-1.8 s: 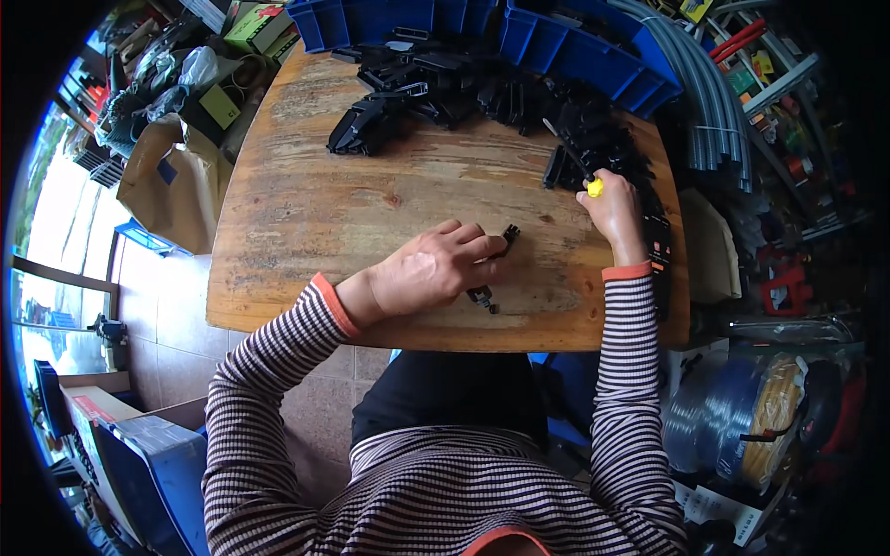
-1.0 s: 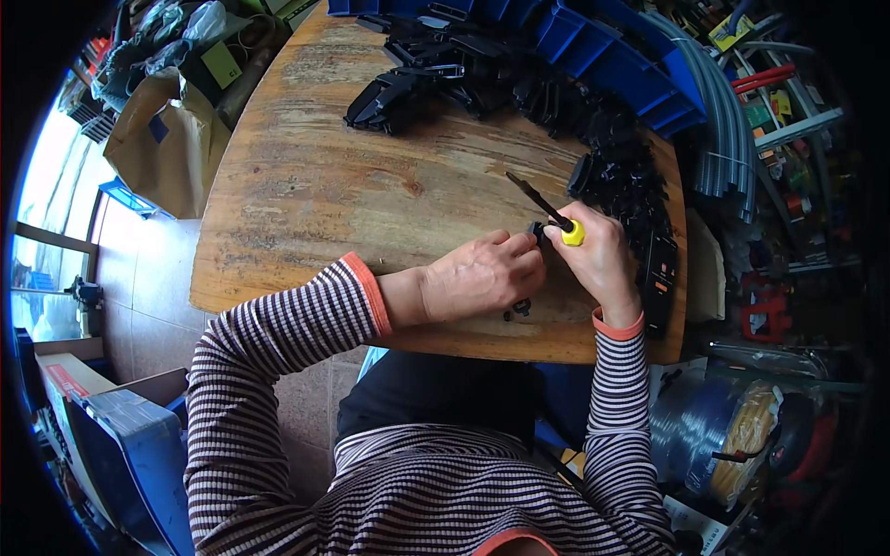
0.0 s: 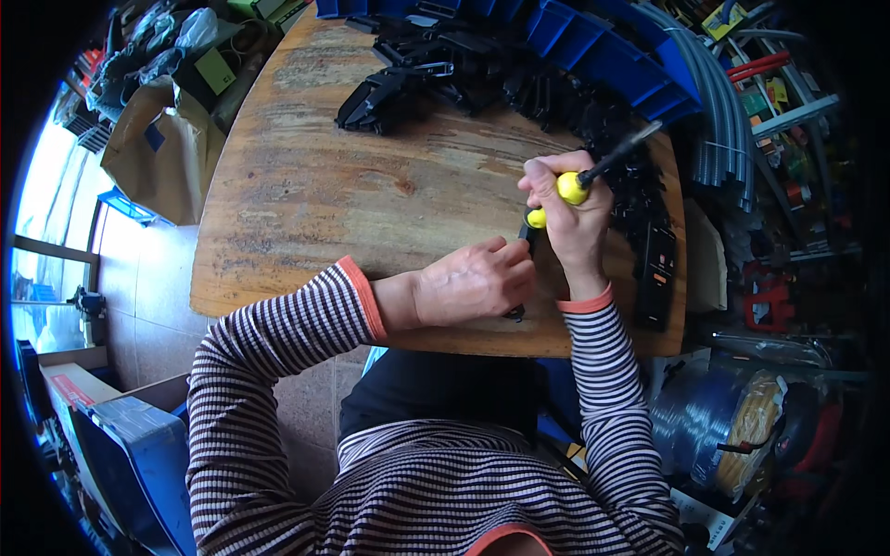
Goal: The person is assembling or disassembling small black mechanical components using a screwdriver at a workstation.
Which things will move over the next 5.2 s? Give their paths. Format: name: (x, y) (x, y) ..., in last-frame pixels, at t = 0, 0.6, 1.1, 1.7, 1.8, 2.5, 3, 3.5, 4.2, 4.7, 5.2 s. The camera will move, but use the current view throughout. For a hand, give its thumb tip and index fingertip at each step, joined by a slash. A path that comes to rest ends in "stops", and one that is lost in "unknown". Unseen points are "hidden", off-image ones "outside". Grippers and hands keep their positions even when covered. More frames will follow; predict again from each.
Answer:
yellow-handled screwdriver: (577, 183) (630, 185) (653, 200) (630, 220) (627, 220) (545, 208) (678, 173) (655, 199) (631, 210) (608, 207) (523, 194)
black plastic housing: hidden (603, 181) (585, 225) (552, 185) (553, 189) (524, 250) (560, 233) (709, 9) hidden hidden hidden
black plastic housing: hidden hidden hidden hidden hidden hidden hidden hidden (561, 215) (544, 219) (516, 210)
left hand: (503, 294)/(513, 281) (600, 198)/(608, 175) (577, 233)/(580, 212) (584, 221)/(574, 201) (577, 221)/(567, 204) (514, 263)/(527, 253) (551, 240)/(574, 230) (713, 28)/(714, 20) (562, 192)/(569, 192) (527, 263)/(554, 248) (490, 257)/(512, 240)
right hand: (540, 177)/(544, 166) (624, 185)/(634, 182) (638, 208)/(644, 202) (586, 217)/(589, 215) (587, 215)/(592, 213) (535, 202)/(543, 194) (652, 160)/(657, 159) (652, 202)/(660, 189) (626, 211)/(635, 204) (592, 206)/(601, 199) (524, 188)/(524, 176)

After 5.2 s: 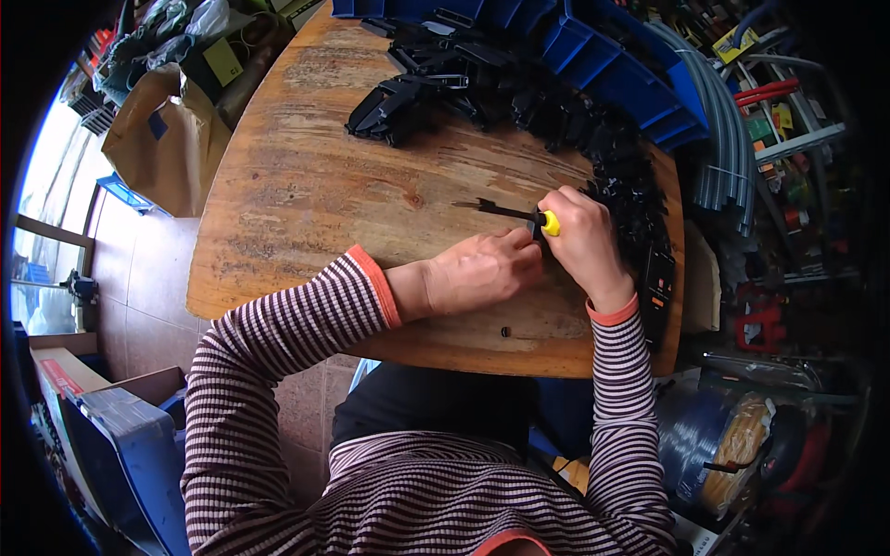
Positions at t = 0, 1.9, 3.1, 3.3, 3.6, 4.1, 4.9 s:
yellow-handled screwdriver: (545, 221) (644, 233) (569, 234) (688, 204) (687, 216) (631, 250) (612, 233)
black plastic housing: hidden (577, 250) (542, 261) (556, 251) (567, 270) hidden hidden
black plastic housing: hidden hidden hidden hidden hidden (425, 85) (559, 264)
left hand: (508, 282)/(531, 266) (578, 254)/(579, 225) (520, 280)/(541, 258) (529, 286)/(551, 262) (557, 264)/(581, 252) (432, 104)/(422, 85) (544, 286)/(563, 262)
right hand: (546, 215)/(547, 202) (619, 235)/(628, 225) (564, 223)/(569, 218) (613, 182)/(618, 182) (655, 199)/(656, 197) (618, 250)/(628, 242) (594, 230)/(607, 225)

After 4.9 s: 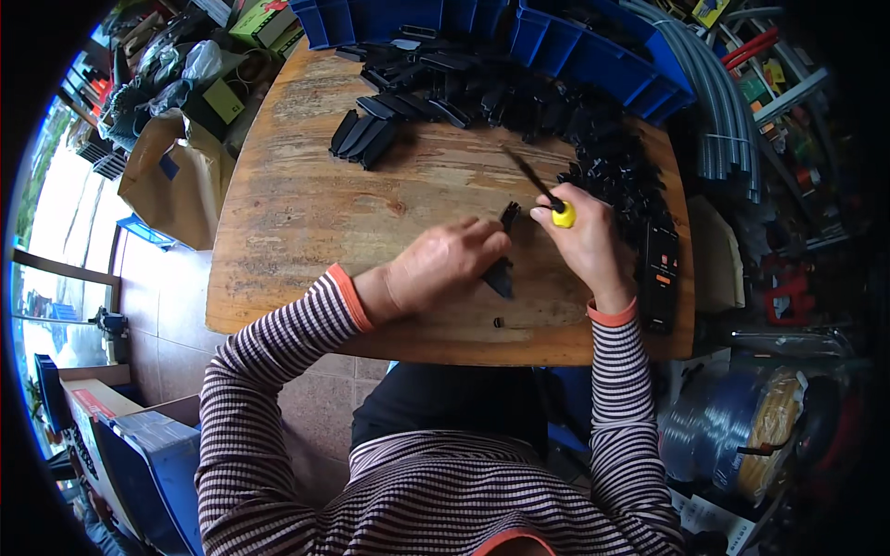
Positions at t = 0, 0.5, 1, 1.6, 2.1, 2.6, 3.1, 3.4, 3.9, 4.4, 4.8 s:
yellow-handled screwdriver: (560, 211) (496, 220) (567, 170) (645, 228) (649, 231) (558, 199) (523, 206) (496, 210) (508, 184) (629, 206) (608, 225)
black plastic housing: (502, 247) (479, 258) (502, 257) outside hidden hidden hidden hidden hidden hidden hidden
black plastic housing: hidden hidden hidden hidden hidden (481, 185) (475, 222) (467, 221) (462, 224) (483, 237) hidden
left hand: (491, 271)/(504, 245) (461, 281)/(476, 257) (484, 283)/(498, 260) outside (552, 165)/(558, 130) (471, 215)/(487, 190) (463, 264)/(480, 230) (453, 270)/(473, 241) (445, 275)/(463, 252) (471, 244)/(497, 232) (447, 192)/(445, 172)
right hand: (541, 211)/(554, 203) (492, 218)/(493, 206) (535, 156)/(537, 155) (639, 231)/(644, 218) (642, 230)/(652, 222) (531, 201)/(543, 192) (501, 202)/(511, 194) (483, 209)/(485, 198) (472, 185)/(476, 180) (604, 206)/(614, 202) (593, 232)/(609, 226)

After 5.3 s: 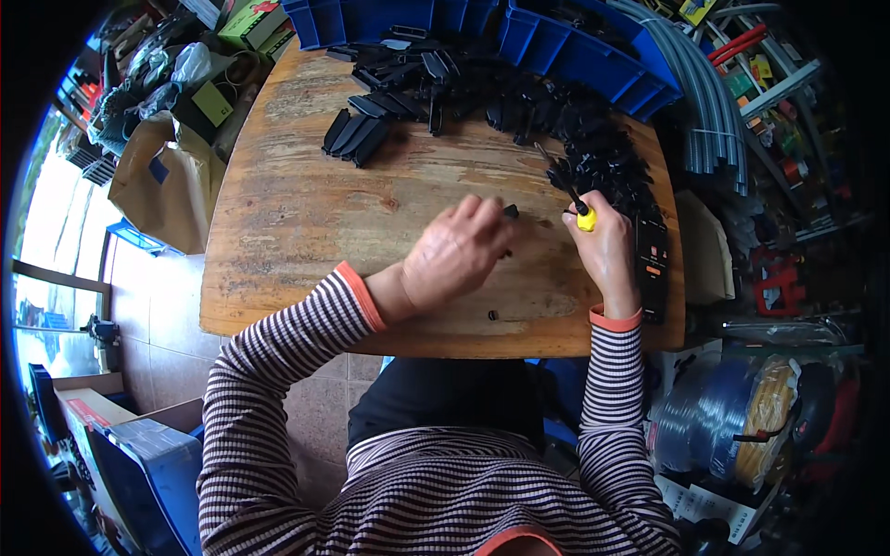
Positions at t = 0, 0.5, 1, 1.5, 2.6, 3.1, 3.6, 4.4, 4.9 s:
yellow-handled screwdriver: (584, 215) (545, 192) (513, 185) (496, 202) (579, 154) (601, 164) (597, 181) (481, 194) (568, 133)
black plastic housing: (508, 224) (515, 217) (498, 217) (496, 221) (506, 108) hidden hidden hidden hidden
black plastic housing: hidden hidden hidden hidden hidden (522, 90) (507, 182) (474, 235) (485, 226)
left hand: (488, 252)/(501, 234) (490, 244)/(509, 222) (471, 250)/(488, 230) (470, 251)/(480, 232) (500, 124)/(509, 93) (520, 100)/(511, 83) (492, 196)/(508, 170) (460, 255)/(472, 238) (478, 243)/(491, 229)
right hand: (565, 214)/(577, 207) (525, 189)/(535, 181) (504, 188)/(506, 176) (499, 202)/(493, 190) (569, 157)/(577, 147) (592, 170)/(599, 162) (578, 183)/(587, 174) (479, 192)/(478, 178) (518, 118)/(524, 123)

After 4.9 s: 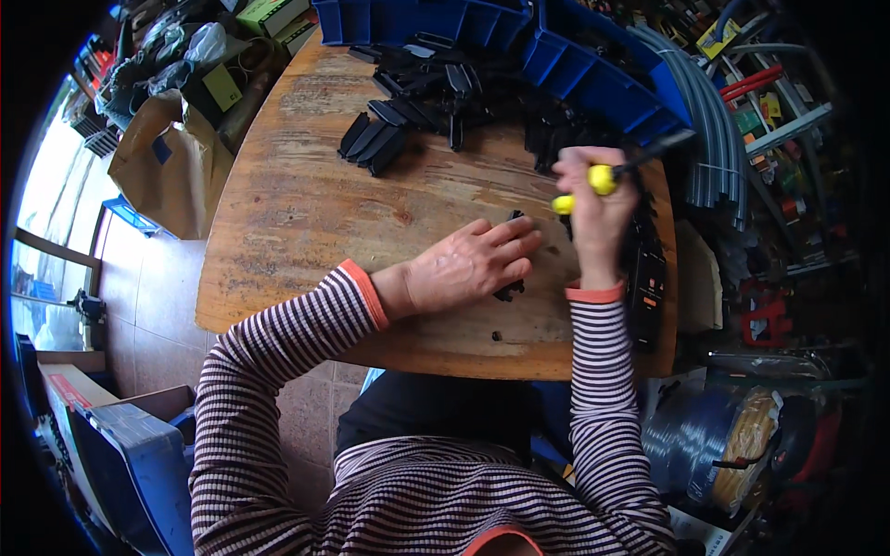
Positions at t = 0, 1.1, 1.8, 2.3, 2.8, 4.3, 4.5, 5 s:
yellow-handled screwdriver: (606, 177) (623, 242) (558, 217) (514, 218) (490, 221) (590, 212) (585, 215) (594, 215)
black plastic housing: hidden (564, 199) (493, 232) (467, 225) (468, 229) hidden hidden hidden
black plastic housing: hidden hidden hidden hidden hidden hidden (395, 149) (516, 257)
left hand: (504, 272)/(517, 259) (566, 195)/(570, 177) (467, 271)/(485, 257) (462, 278)/(481, 261) (451, 272)/(466, 258) (412, 181)/(420, 165) (395, 174)/(401, 154) (512, 242)/(529, 241)
right hand: (561, 155)/(565, 160) (623, 241)/(626, 234) (530, 212)/(539, 208) (492, 214)/(500, 207) (481, 219)/(482, 209) (572, 214)/(581, 210) (572, 221)/(581, 214) (577, 219)/(589, 211)

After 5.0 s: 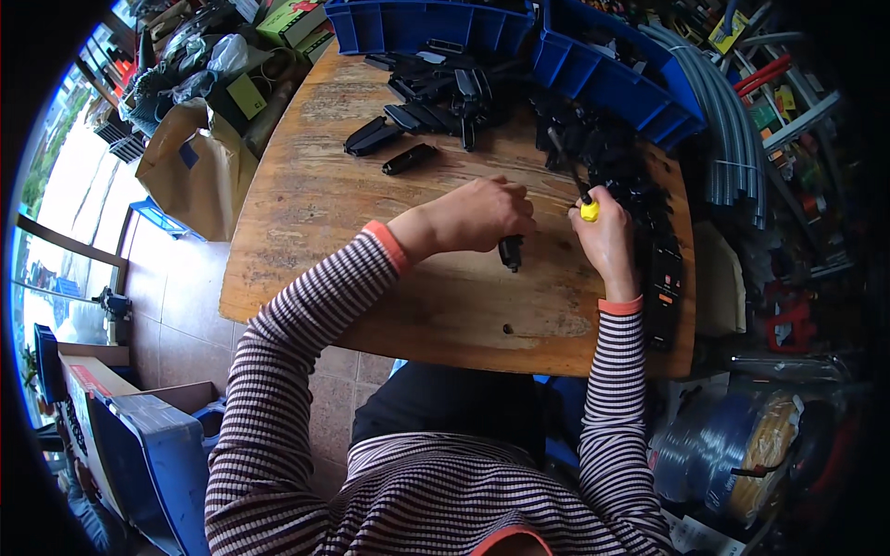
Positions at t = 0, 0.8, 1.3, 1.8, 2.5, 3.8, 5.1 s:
yellow-handled screwdriver: (588, 207) (501, 224) (580, 165) (605, 207) (584, 214) (501, 243) (534, 238)
black plastic housing: (510, 246) (490, 245) (501, 235) hidden hidden hidden hidden
black plastic housing: (409, 160) (409, 160) (409, 160) (409, 157) (512, 248) (497, 269) (498, 266)
left hand: (506, 231)/(522, 230) (478, 274)/(488, 258) (499, 266)/(512, 253) (398, 170)/(402, 151) (487, 233)/(508, 217) (473, 291)/(493, 272) (476, 287)/(495, 267)
right hand: (572, 211)/(584, 204) (504, 215)/(501, 202) (548, 145)/(550, 140) (594, 211)/(604, 207) (568, 220)/(582, 210) (506, 235)/(504, 226) (512, 238)/(523, 235)

